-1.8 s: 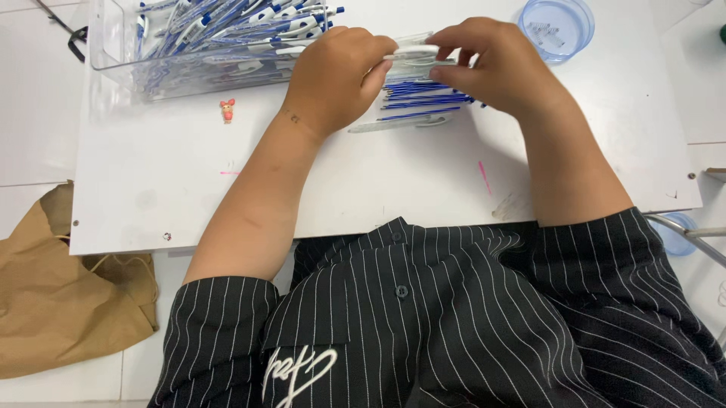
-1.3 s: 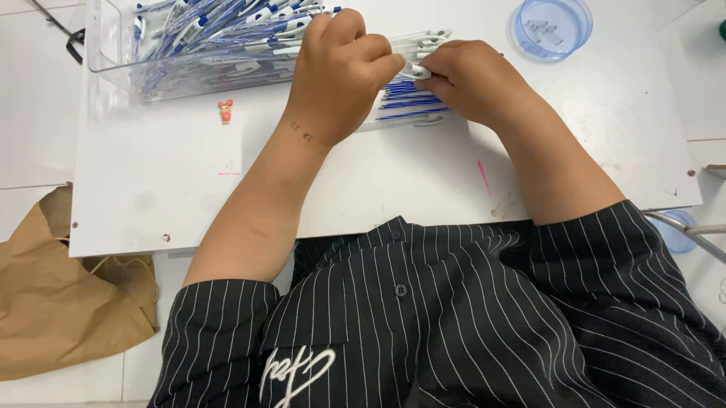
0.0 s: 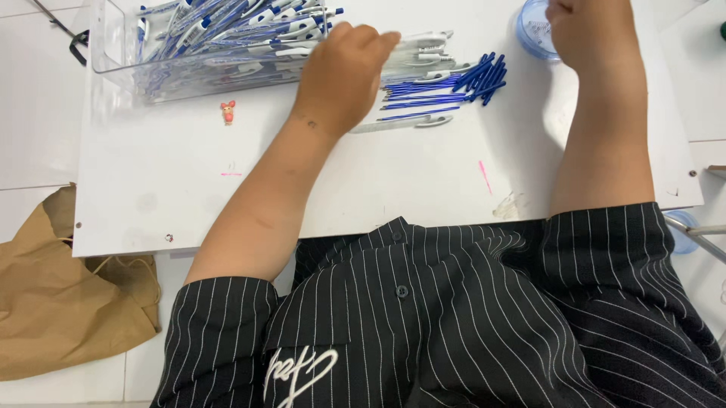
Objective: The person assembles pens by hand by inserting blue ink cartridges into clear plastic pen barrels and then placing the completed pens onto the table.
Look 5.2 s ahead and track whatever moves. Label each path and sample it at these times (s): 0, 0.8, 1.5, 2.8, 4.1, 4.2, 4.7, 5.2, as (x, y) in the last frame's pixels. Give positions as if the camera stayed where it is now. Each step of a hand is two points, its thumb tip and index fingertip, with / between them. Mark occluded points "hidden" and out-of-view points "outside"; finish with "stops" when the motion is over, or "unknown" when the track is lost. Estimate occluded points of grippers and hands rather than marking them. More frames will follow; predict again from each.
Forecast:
clear pen barrel with white clip: hidden hidden (355, 4) (391, 59) (380, 47) (381, 45) (392, 55) (386, 51)
left hand: (368, 58)/(394, 38) outside/(257, 13) (344, 8)/(342, 5) (383, 71)/(354, 81) (374, 57)/(364, 68) (375, 54)/(371, 65) (383, 64)/(386, 56) (357, 36)/(379, 55)
right hand: (566, 16)/(576, 16) (553, 16)/(558, 14) (480, 1)/(486, 15) (448, 49)/(442, 62) (512, 51)/(498, 60) (516, 55)/(498, 64) (446, 69)/(437, 51) (429, 70)/(440, 74)

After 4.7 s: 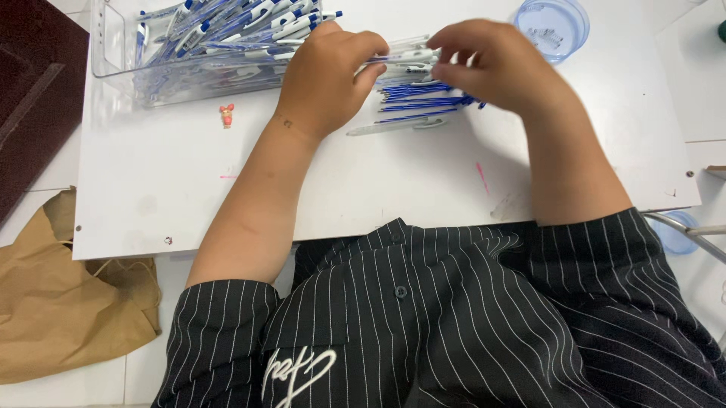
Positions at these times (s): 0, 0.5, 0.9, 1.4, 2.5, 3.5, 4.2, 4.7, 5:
clear pen barrel with white clip: (388, 57) (382, 53) (381, 53) (364, 40) (409, 97) (391, 132) stops
blue ink cartridge: hidden hidden hidden (439, 42) (465, 30) (428, 67) hidden hidden hidden
left hand: (379, 66)/(382, 58) (352, 38)/(374, 57) (360, 38)/(378, 58) (350, 36)/(362, 37) (403, 90)/(407, 94) (389, 72)/(389, 76) (411, 67)/(420, 61) (236, 13)/(238, 21) (242, 24)/(249, 21)
right hand: (441, 70)/(433, 52) (425, 71)/(436, 75) (420, 75)/(428, 74) (469, 45)/(457, 40) (495, 40)/(494, 45) (456, 71)/(449, 68) (422, 72)/(415, 74) (571, 10)/(574, 15) (535, 13)/outside

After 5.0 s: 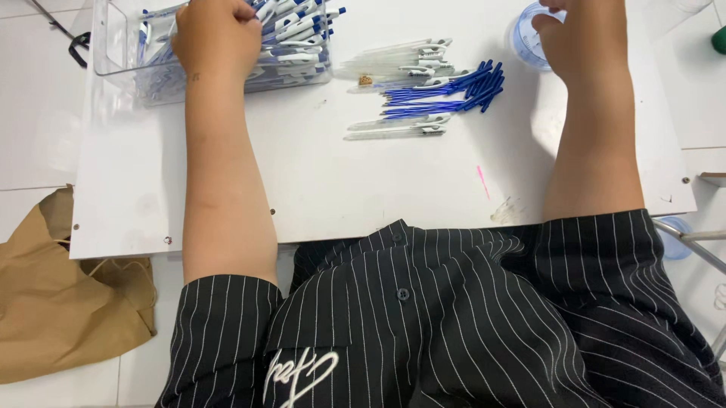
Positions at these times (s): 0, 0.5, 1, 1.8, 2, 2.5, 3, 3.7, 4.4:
clear pen barrel with white clip: hidden (399, 47) (397, 54) (393, 51) (383, 51) (373, 43) (389, 52) (372, 51) (372, 18)
dark blue pen plunger: hidden (446, 26) (445, 39) (441, 41) (452, 30) (478, 74) hidden hidden hidden
blue ink cartridge: hidden hidden hidden hidden hidden hidden hidden (427, 63) (440, 51)
left hand: (247, 22)/(254, 20) (390, 53)/(404, 29) (386, 61)/(379, 77) (381, 58)/(381, 71) (375, 56)/(374, 67) (365, 47)/(369, 51) (382, 60)/(389, 58) (352, 51)/(372, 52) (383, 51)/(374, 18)
right hand: (537, 18)/(543, 1) (448, 32)/(444, 14) (450, 34)/(448, 40) (453, 22)/(455, 56) (481, 5)/(492, 42) (495, 55)/(488, 62) (440, 76)/(438, 64) (449, 72)/(447, 74) (474, 66)/(473, 69)

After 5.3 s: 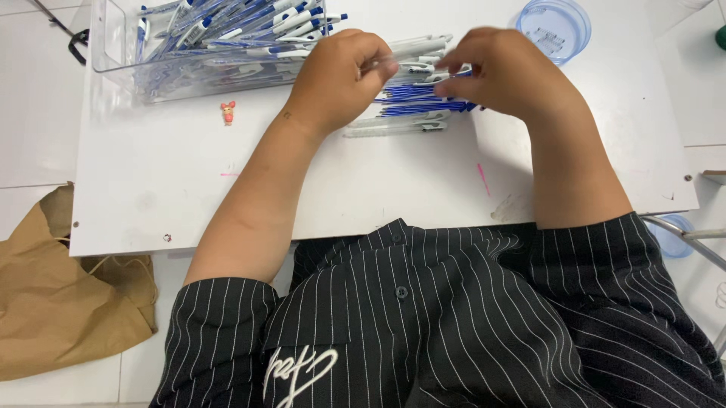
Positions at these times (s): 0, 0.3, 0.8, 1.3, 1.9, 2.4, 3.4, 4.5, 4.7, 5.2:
clear pen barrel with white clip: (400, 52) (415, 62) (453, 0) outside outside (561, 27) hidden (392, 106) stops
left hand: (392, 66)/(386, 76) (396, 76)/(394, 84) (390, 82)/(388, 92) (387, 86)/(388, 93) (388, 83)/(390, 96) (403, 67)/(411, 66) (395, 53)/(407, 54) (300, 10)/(296, 35) (316, 18)/(291, 44) (327, 31)/(285, 40)
right hand: (440, 92)/(438, 71) (439, 63)/(440, 55) outside/(547, 9) outside outside outside (414, 59)/(409, 58) outside outside outside

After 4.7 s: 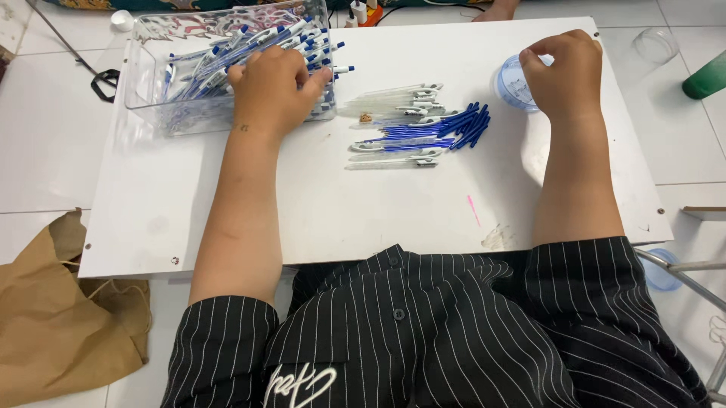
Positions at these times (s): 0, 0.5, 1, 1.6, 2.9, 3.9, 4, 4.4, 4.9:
clear pen barrel with white clip: hidden hidden (341, 79) (384, 111) (396, 98) (381, 93) (383, 92) (385, 102) (381, 108)
dark blue pen plunger: hidden hidden (306, 79) (403, 94) (441, 87) (461, 119) (459, 118) hidden hidden
left hand: (327, 72)/(303, 92) (336, 83)/(299, 89) (320, 86)/(344, 68) (414, 123)/(405, 71) (385, 108)/(377, 121) (375, 99)/(359, 118) (377, 100)/(366, 117) (374, 99)/(384, 95) (349, 93)/(382, 103)
right hand: (527, 51)/(521, 52) (527, 48)/(527, 42) (435, 74)/(444, 46) (419, 101)/(414, 78) (446, 81)/(445, 96) (475, 103)/(481, 113) (473, 97)/(479, 106) (426, 114)/(430, 113) (412, 127)/(417, 126)

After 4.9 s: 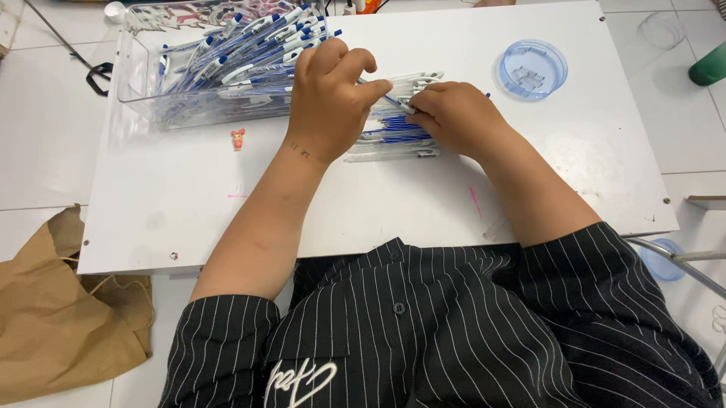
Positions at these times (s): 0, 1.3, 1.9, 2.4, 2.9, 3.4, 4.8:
clear pen barrel with white clip: (382, 95) (381, 100) (383, 96) (398, 117) (399, 121) (400, 138) (397, 144)
blue ink cartridge: (392, 101) (410, 92) hidden hidden hidden hidden hidden
small metal spring: hidden hidden hidden (412, 104) (529, 26) hidden hidden
left hand: (349, 80)/(383, 89) (374, 95)/(383, 71) (378, 82)/(380, 89) (405, 110)/(398, 125) (392, 117)/(398, 120) (398, 139)/(398, 126) (266, 56)/(263, 73)
right hand: (413, 115)/(418, 113) (445, 103)/(438, 106) (437, 113)/(434, 102) (425, 106)/(419, 105) (543, 30)/(540, 32) (533, 60)/(529, 65) (518, 56)/(513, 63)

